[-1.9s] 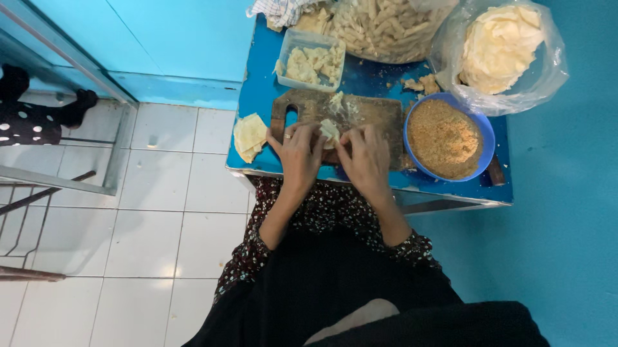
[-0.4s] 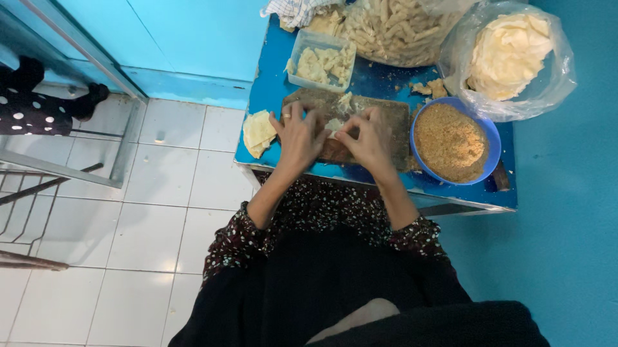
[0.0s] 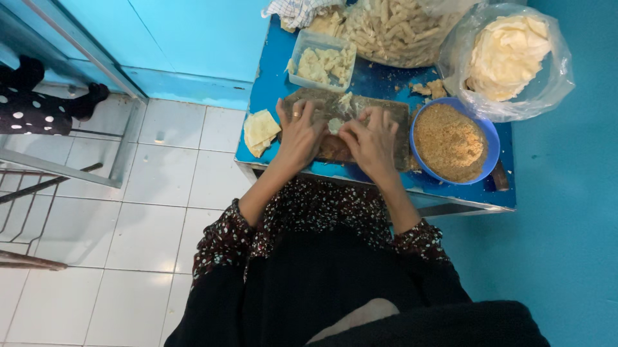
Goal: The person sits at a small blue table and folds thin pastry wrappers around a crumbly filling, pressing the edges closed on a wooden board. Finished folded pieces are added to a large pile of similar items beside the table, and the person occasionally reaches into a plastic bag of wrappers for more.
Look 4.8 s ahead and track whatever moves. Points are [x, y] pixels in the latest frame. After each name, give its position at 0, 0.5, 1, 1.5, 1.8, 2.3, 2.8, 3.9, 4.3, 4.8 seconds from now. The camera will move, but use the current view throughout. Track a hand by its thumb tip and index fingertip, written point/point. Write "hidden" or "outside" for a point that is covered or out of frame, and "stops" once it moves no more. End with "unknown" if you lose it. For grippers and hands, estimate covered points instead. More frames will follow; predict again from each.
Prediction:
thin pastry wrapper: [335, 126] [335, 126] [336, 122] [333, 115] [332, 115] [400, 45] hidden hidden hidden hidden
thin pastry wrapper: hidden hidden hidden hidden hidden hidden hidden [274, 117] [327, 130] [322, 137]
left hand: [326, 131]/[324, 125] [325, 132]/[324, 123] [325, 115]/[322, 109] [312, 114]/[302, 101] [278, 127]/[268, 127] [262, 126]/[251, 117] [258, 116]/[253, 117] [259, 123]/[254, 114] [266, 127]/[262, 121] [301, 130]/[316, 131]
right hand: [339, 135]/[345, 131] [341, 135]/[346, 131] [344, 119]/[349, 111] [346, 119]/[337, 108] [338, 121]/[339, 113] [410, 58]/[425, 46] [455, 10]/outside [284, 118]/[282, 106] [337, 125]/[337, 111] [340, 146]/[339, 136]

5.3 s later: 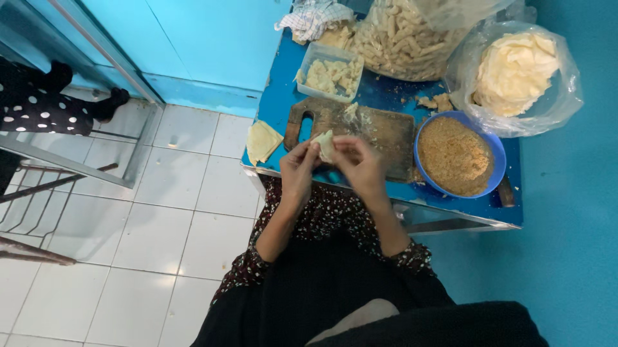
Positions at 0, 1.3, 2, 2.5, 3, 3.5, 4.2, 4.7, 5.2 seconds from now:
thin pastry wrapper: [324, 147] [330, 144] [329, 149] [333, 148] [338, 147] [340, 144] [336, 144] [332, 148] [332, 148]
left hand: [315, 145]/[319, 136] [313, 148]/[315, 139] [319, 151]/[317, 140] [265, 138]/[260, 119] [322, 153]/[319, 138] [342, 160]/[337, 152] [340, 162]/[333, 150] [308, 150]/[305, 146] [317, 156]/[310, 151]
right hand: [335, 151]/[336, 144] [335, 150]/[335, 147] [342, 149]/[346, 135] [343, 145]/[345, 140] [370, 131]/[357, 114] [361, 138]/[342, 128] [354, 154]/[345, 128] [422, 164]/[419, 133] [418, 152]/[428, 138]

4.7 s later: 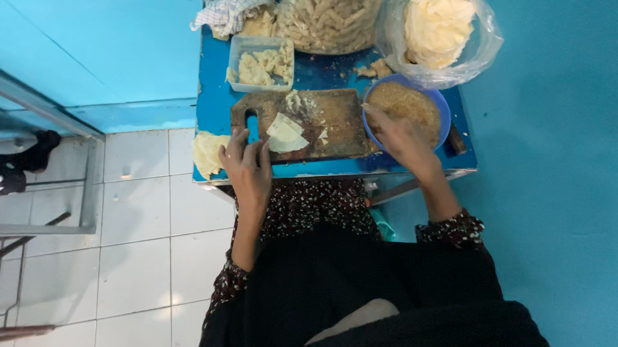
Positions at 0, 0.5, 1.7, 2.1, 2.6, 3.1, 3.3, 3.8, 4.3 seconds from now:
left hand: [265, 147]/[261, 143] [276, 151]/[267, 147] [288, 147]/[282, 140] [285, 147]/[277, 141] [283, 152]/[282, 148] [284, 143]/[278, 140] [285, 141]/[280, 139] [283, 137]/[281, 133] [284, 133]/[282, 125]
right hand: [378, 132]/[367, 103] [371, 121]/[377, 105] [308, 142]/[314, 135] [303, 144]/[305, 134] [298, 150]/[294, 139] [290, 138]/[294, 132] [292, 142]/[292, 135] [292, 138]/[294, 133] [293, 134]/[293, 125]

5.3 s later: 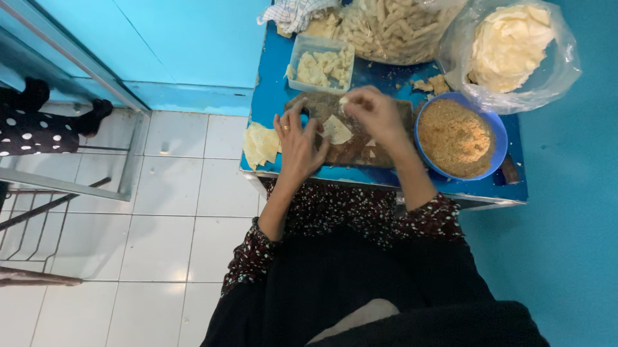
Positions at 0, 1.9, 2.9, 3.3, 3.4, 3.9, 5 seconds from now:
left hand: [328, 138]/[318, 131] [320, 128]/[311, 124] [317, 130]/[311, 125] [321, 128]/[316, 123] [320, 127]/[318, 119] [321, 130]/[320, 110] [323, 133]/[326, 119]
right hand: [344, 110]/[344, 103] [523, 28]/[538, 5] [332, 130]/[332, 116] [347, 135]/[354, 128] [344, 134]/[352, 130] [343, 132]/[350, 123] [342, 130]/[346, 123]

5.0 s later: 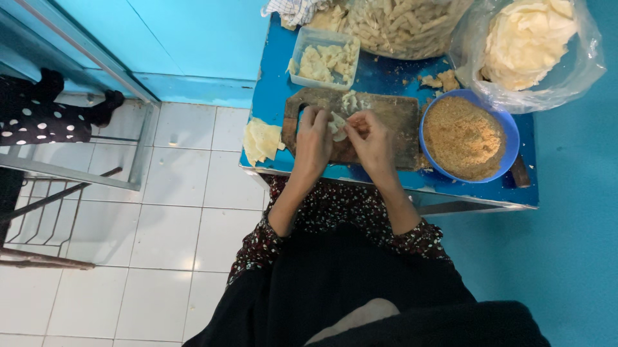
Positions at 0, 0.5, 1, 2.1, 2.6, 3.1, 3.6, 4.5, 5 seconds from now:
left hand: [327, 129]/[330, 115] [325, 135]/[326, 129] [330, 125]/[326, 119] [326, 127]/[327, 110] [325, 125]/[322, 118] [321, 130]/[326, 114] [327, 121]/[324, 115] [322, 133]/[316, 119] [330, 127]/[325, 117]
right hand: [346, 126]/[351, 120] [342, 140]/[339, 119] [339, 123]/[340, 119] [344, 128]/[344, 123] [342, 124]/[345, 118] [341, 131]/[345, 124] [341, 127]/[346, 119] [337, 136]/[336, 132] [344, 120]/[338, 113]

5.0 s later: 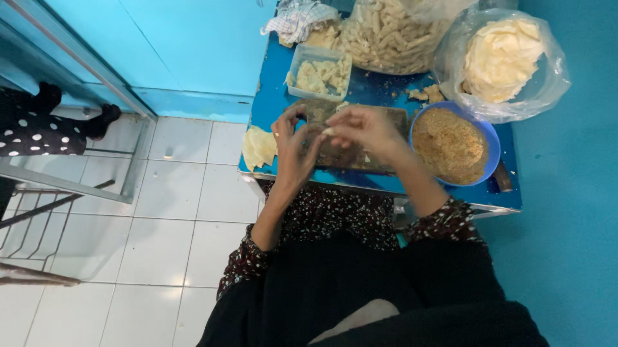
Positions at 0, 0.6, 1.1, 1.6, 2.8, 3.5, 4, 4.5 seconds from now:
thin pastry wrapper: hidden hidden [271, 124] [339, 134] [336, 141] [330, 136] stops
thin pastry wrapper: hidden hidden hidden hidden [322, 145] [286, 145] [313, 150] [272, 140]
left hand: [325, 136]/[319, 126] [257, 144]/[249, 137] [253, 148]/[243, 131] [275, 143]/[263, 131] [328, 150]/[324, 146] [274, 145]/[278, 145] [312, 152]/[315, 150] [271, 143]/[260, 137]
right hand: [338, 130]/[332, 123] [414, 22]/[413, 12] [278, 133]/[283, 124] [345, 133]/[340, 125] [342, 151]/[341, 147] [329, 156]/[331, 138] [325, 162]/[330, 148] [351, 140]/[349, 135]

